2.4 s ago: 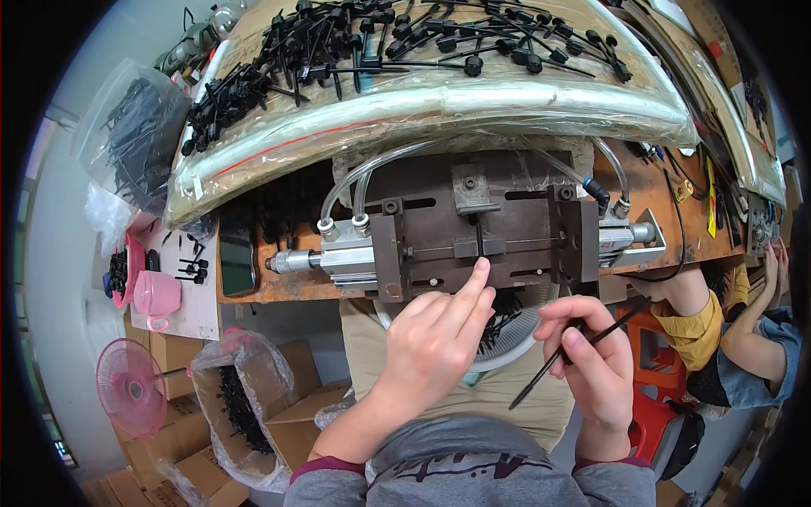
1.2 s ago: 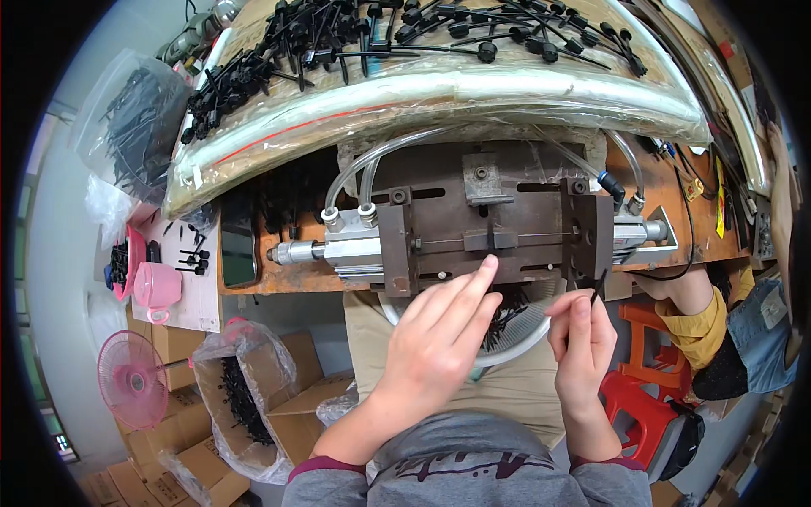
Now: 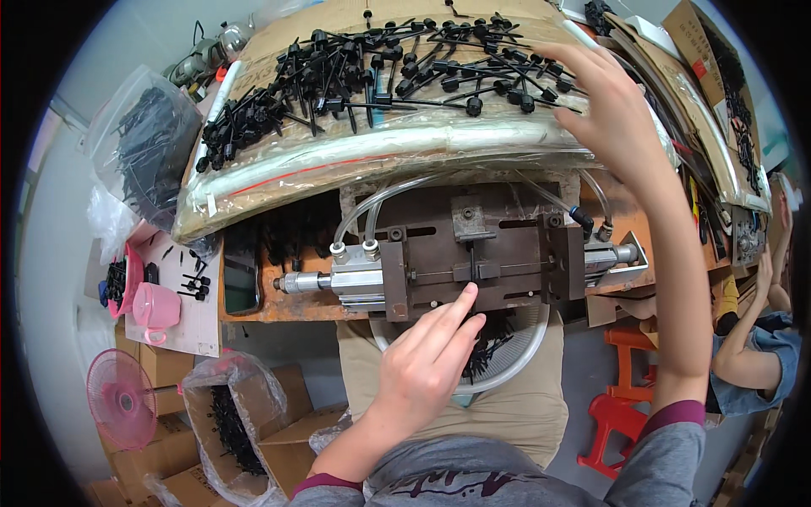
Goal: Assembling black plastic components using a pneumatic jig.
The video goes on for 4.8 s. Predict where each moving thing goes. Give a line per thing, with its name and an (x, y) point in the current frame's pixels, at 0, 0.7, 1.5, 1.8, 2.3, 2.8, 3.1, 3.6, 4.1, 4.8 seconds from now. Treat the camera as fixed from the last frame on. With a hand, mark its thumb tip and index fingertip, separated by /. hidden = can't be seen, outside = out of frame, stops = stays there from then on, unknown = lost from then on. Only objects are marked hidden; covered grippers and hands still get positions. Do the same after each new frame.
black plastic stem with knob: (474, 269) (473, 260) (490, 305) (504, 324) hidden hidden hidden hidden hidden hidden
bunch of black plastic stems: (539, 79) (492, 72) (541, 24) (527, 38) (564, 17) (561, 218) (538, 296) (557, 288) (602, 300) (577, 328)
black plastic stem with knob: hidden hidden hidden hidden hidden hidden hidden (501, 339) (474, 264) hidden
left hand: (469, 342)/(476, 320) (471, 329)/(477, 310) (489, 363)/(493, 344) (490, 383)/(496, 367) (465, 401)/(475, 385) (463, 361)/(448, 327) (472, 349)/(473, 322) (479, 399)/(484, 381) (478, 332)/(480, 314) (468, 376)/(461, 350)
right hand: (571, 99)/(544, 47) (514, 82)/(494, 60) (526, 24)/(530, 22) (518, 40)/(520, 38) (567, 12)/(562, 12) (569, 209)/(555, 196) (537, 293)/(526, 277) (556, 284)/(551, 272) (606, 303)/(606, 286) (575, 325)/(569, 316)

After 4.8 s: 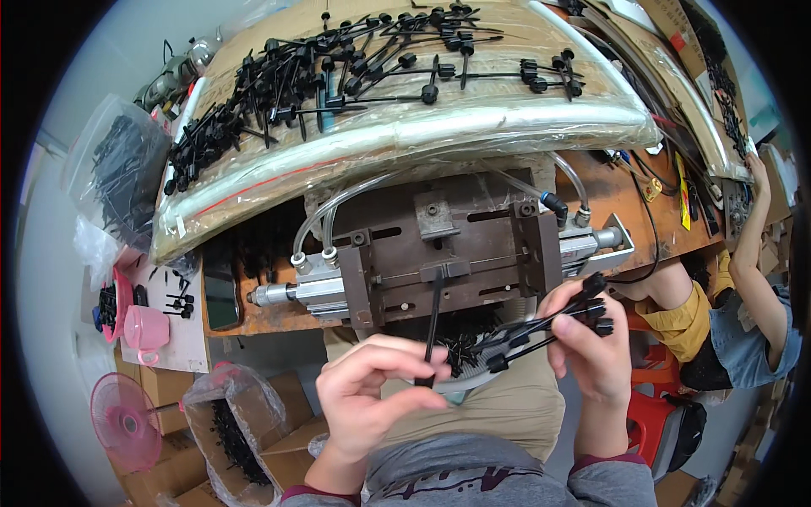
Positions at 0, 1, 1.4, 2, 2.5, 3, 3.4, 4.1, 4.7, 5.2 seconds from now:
bunch of black plastic stems: (558, 323) (554, 326) (582, 317) (586, 312) (572, 324) (580, 315) (578, 333) (512, 342) (552, 336) (535, 345)
black plastic stem with knob: hidden (439, 348) (443, 263) (443, 259) (447, 285) hidden hidden hidden hidden hidden
thin black plastic stick: hidden hidden hidden (480, 349) (442, 373) (454, 401) (483, 347) (483, 434) (482, 352) (459, 408)
black plastic stem with knob: hidden hidden hidden hidden (518, 339) (444, 294) (443, 262) (451, 297) hidden hidden
black plastic stem with knob: hidden hidden hidden hidden hidden hidden hidden (502, 389) (443, 265) (444, 288)
left hand: (441, 381)/(430, 355) (450, 414)/(439, 365) (462, 332)/(452, 318) (462, 326)/(452, 313) (487, 359)/(478, 324) (465, 369)/(457, 347) (464, 328)/(454, 313) (498, 393)/(502, 366) (452, 331)/(450, 313) (494, 398)/(495, 348)
right hand: (554, 320)/(548, 311) (556, 322)/(549, 313) (596, 317)/(590, 302) (602, 314)/(597, 297) (573, 324)/(568, 310) (582, 319)/(584, 302) (557, 338)/(581, 329) (497, 354)/(510, 335) (529, 339)/(555, 323) (525, 343)/(531, 331)

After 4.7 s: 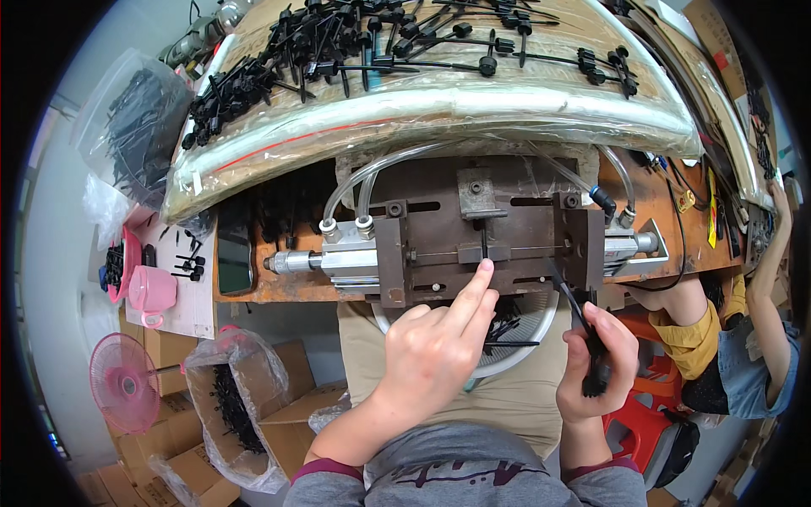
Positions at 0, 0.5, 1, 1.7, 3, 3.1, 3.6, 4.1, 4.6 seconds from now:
bunch of black plastic stems: (587, 336) (568, 342) (564, 344) (592, 337) hidden hidden hidden hidden hidden
thin black plastic stick: (511, 343) (486, 401) (495, 413) (513, 343) (512, 337) (512, 336) (472, 404) (444, 380) (443, 362)
black plastic stem with knob: (485, 247) (484, 272) hidden hidden hidden hidden hidden hidden hidden
black plastic stem with knob: hidden hidden (511, 293) (485, 245) hidden hidden hidden hidden hidden
black plastic stem with knob: hidden hidden hidden hidden (484, 247) (485, 246) (480, 368) (474, 380) hidden
black plastic stem with knob: hidden hidden hidden hidden (593, 328) (583, 317) (494, 257) (485, 242) (483, 261)
left hand: (482, 318)/(484, 298) (522, 393)/(532, 341) (499, 365)/(511, 342) (477, 318)/(484, 298) (486, 316)/(487, 297) (486, 316)/(487, 297) (480, 396)/(476, 373) (480, 396)/(477, 368) (439, 365)/(470, 375)
right hand: (562, 336)/(593, 323) (556, 339)/(567, 328) (554, 344)/(574, 331) (578, 341)/(602, 331) (537, 377)/(590, 337) (530, 364)/(566, 342) (505, 329)/(507, 307) (498, 321)/(496, 296) (492, 331)/(490, 311)

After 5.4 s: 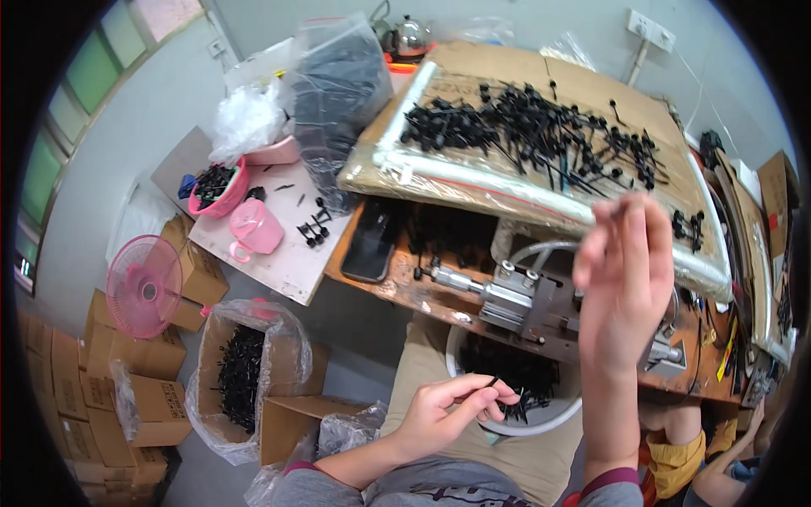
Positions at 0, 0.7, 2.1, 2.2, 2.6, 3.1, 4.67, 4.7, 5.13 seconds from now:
thin black plastic stick: (488, 385) (370, 269) hidden hidden hidden hidden hidden hidden hidden
bunch of black plastic stems: (688, 228) (688, 228) (688, 228) (683, 231) (672, 229) (690, 223) (631, 381) (630, 381) (620, 381)
left hand: (489, 394)/(506, 394) (393, 280)/(387, 274) outside outside (540, 455)/(534, 437) (535, 417)/(541, 405) (551, 372)/(567, 358) (551, 372)/(567, 358) (576, 407)/(591, 370)
right hand: (636, 214)/(622, 194) (538, 75)/(527, 74) (708, 232)/(697, 204) (699, 238)/(690, 217) (689, 235)/(684, 224) (694, 229)/(697, 219) (636, 381)/(642, 369) (635, 381)/(640, 369) (621, 377)/(624, 366)

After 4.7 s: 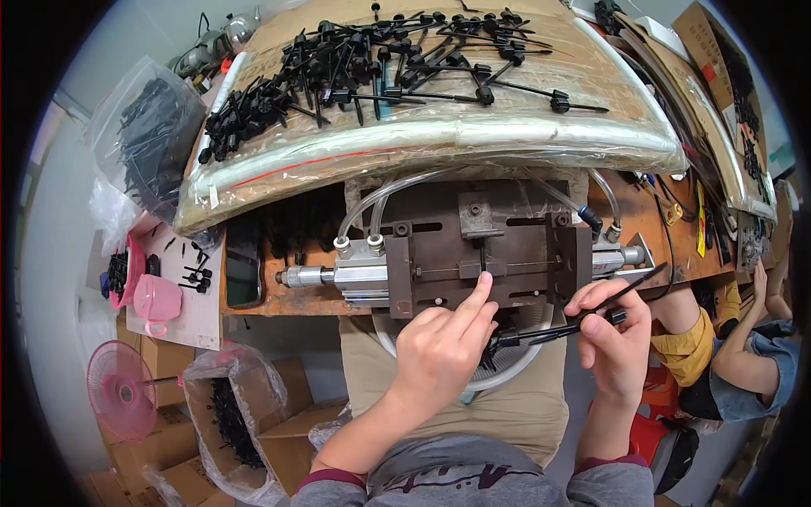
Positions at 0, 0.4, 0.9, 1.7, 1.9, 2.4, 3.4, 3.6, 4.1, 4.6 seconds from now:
bunch of black plastic stems: (574, 323) (562, 326) (578, 325) (545, 350) (539, 350) (557, 349) hidden hidden hidden hidden
black plastic stem with knob: (484, 259) (485, 279) hidden hidden hidden hidden hidden hidden hidden hidden
black plastic stem with knob: hidden hidden hidden hidden hidden (484, 290) (479, 283) (459, 320) (462, 329) (487, 368)
black plastic stem with knob: hidden hidden hidden hidden hidden hidden (539, 312) (486, 267) (484, 261) (487, 289)
left hand: (476, 329)/(488, 309) (510, 374)/(512, 326) (486, 347)/(489, 322) (505, 357)/(510, 336) (521, 385)/(523, 363) (494, 351)/(496, 323) (481, 357)/(478, 334) (467, 376)/(457, 353) (465, 389)/(458, 363) (467, 416)/(471, 395)
right hand: (583, 320)/(587, 301) (560, 320)/(563, 303) (585, 310)/(565, 304) (545, 327)/(532, 359) (540, 326)/(527, 358) (565, 313)/(559, 309) (520, 361)/(534, 333) (496, 342)/(494, 321) (498, 334)/(492, 314) (505, 325)/(479, 322)

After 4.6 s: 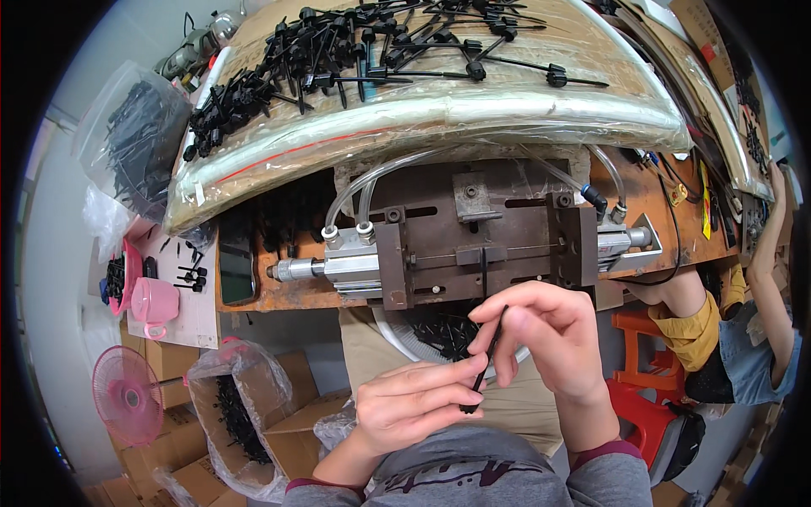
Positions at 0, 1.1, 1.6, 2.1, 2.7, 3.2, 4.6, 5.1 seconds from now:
black plastic stem with knob: (487, 361) (494, 364) (487, 278) (481, 243) (467, 287) hidden hidden hidden
left hand: (469, 411)/(472, 388) (478, 415)/(477, 394) (481, 353)/(486, 333) (485, 316)/(486, 296) (276, 293)/(259, 277) (253, 241)/(213, 235) (408, 366)/(395, 352) (427, 371)/(427, 360)
right hand: (505, 315)/(477, 312) (511, 327)/(492, 332) (515, 323)/(505, 317) (518, 393)/(514, 378) outside outside (617, 122)/(609, 83) (541, 82)/(542, 66)

